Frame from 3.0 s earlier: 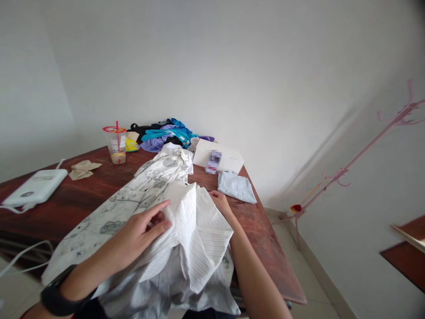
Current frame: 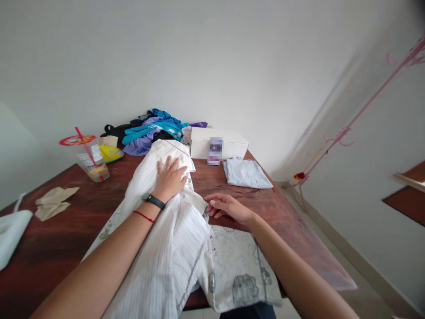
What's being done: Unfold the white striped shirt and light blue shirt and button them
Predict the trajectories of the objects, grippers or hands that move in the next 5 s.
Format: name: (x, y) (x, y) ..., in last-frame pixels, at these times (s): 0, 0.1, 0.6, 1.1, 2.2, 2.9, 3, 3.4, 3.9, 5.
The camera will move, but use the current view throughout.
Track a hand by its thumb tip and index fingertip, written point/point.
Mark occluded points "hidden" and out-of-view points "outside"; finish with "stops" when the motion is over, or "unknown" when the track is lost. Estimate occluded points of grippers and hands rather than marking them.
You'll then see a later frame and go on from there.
white striped shirt: (166, 230) (161, 238) stops
left hand: (187, 176)/(188, 168) (191, 176)/(195, 169) (209, 191)/(215, 190) (209, 195)/(212, 195) (208, 199)/(205, 204) (209, 199)/(206, 206) (210, 199)/(206, 206) (209, 199)/(206, 205) (214, 197)/(208, 205) (212, 196)/(210, 202)
right hand: (210, 202)/(205, 201) (210, 201)/(205, 200) (212, 204)/(204, 193) (211, 205)/(203, 194) (210, 208)/(204, 209) (209, 208)/(204, 209) (209, 208)/(204, 210) (210, 208)/(204, 208) (212, 199)/(207, 208) (214, 195)/(206, 204)

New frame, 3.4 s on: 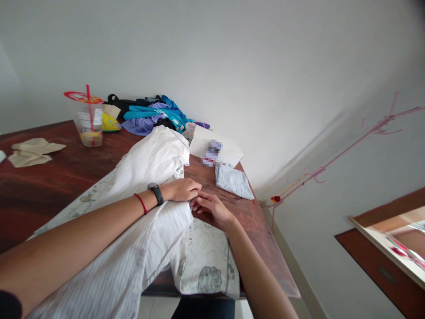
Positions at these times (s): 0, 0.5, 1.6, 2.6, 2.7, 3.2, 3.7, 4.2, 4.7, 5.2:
left hand: (198, 192)/(193, 197) (202, 192)/(195, 197) (201, 190)/(197, 195) (198, 188)/(209, 180) (197, 187)/(208, 179) (197, 188)/(202, 189) (196, 188)/(201, 191) stops
right hand: (197, 199)/(191, 199) (202, 192)/(194, 199) (204, 189)/(194, 196) (204, 188)/(195, 191) (206, 187)/(198, 186) (223, 187)/(227, 180) (228, 191)/(229, 186) (222, 189)/(222, 191) (214, 189)/(214, 189) (214, 189)/(213, 189)

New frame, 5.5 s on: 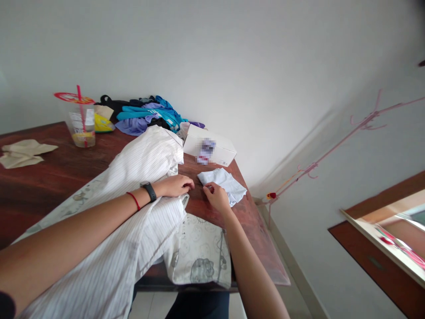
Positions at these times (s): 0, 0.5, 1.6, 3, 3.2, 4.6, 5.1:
light blue shirt: (224, 184) (226, 185) hidden (220, 183) hidden (198, 211) (167, 225)
left hand: (189, 188)/(194, 190) (189, 187)/(194, 190) (191, 188)/(195, 190) (194, 183)/(198, 180) (192, 171)/(195, 163) (197, 194)/(198, 192) (187, 166)/(189, 184)

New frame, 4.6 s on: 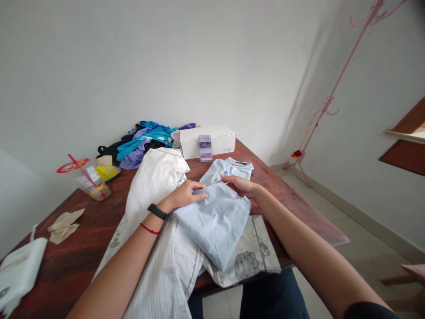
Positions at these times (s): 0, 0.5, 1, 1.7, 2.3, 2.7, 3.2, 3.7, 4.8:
light blue shirt: (216, 213) (192, 239) (193, 248) stops
left hand: (209, 197)/(211, 193) (186, 177)/(198, 191) (205, 196)/(208, 200) (206, 197)/(209, 198) stops
right hand: (219, 176)/(216, 188) (217, 179)/(214, 187) (216, 183)/(214, 188) stops

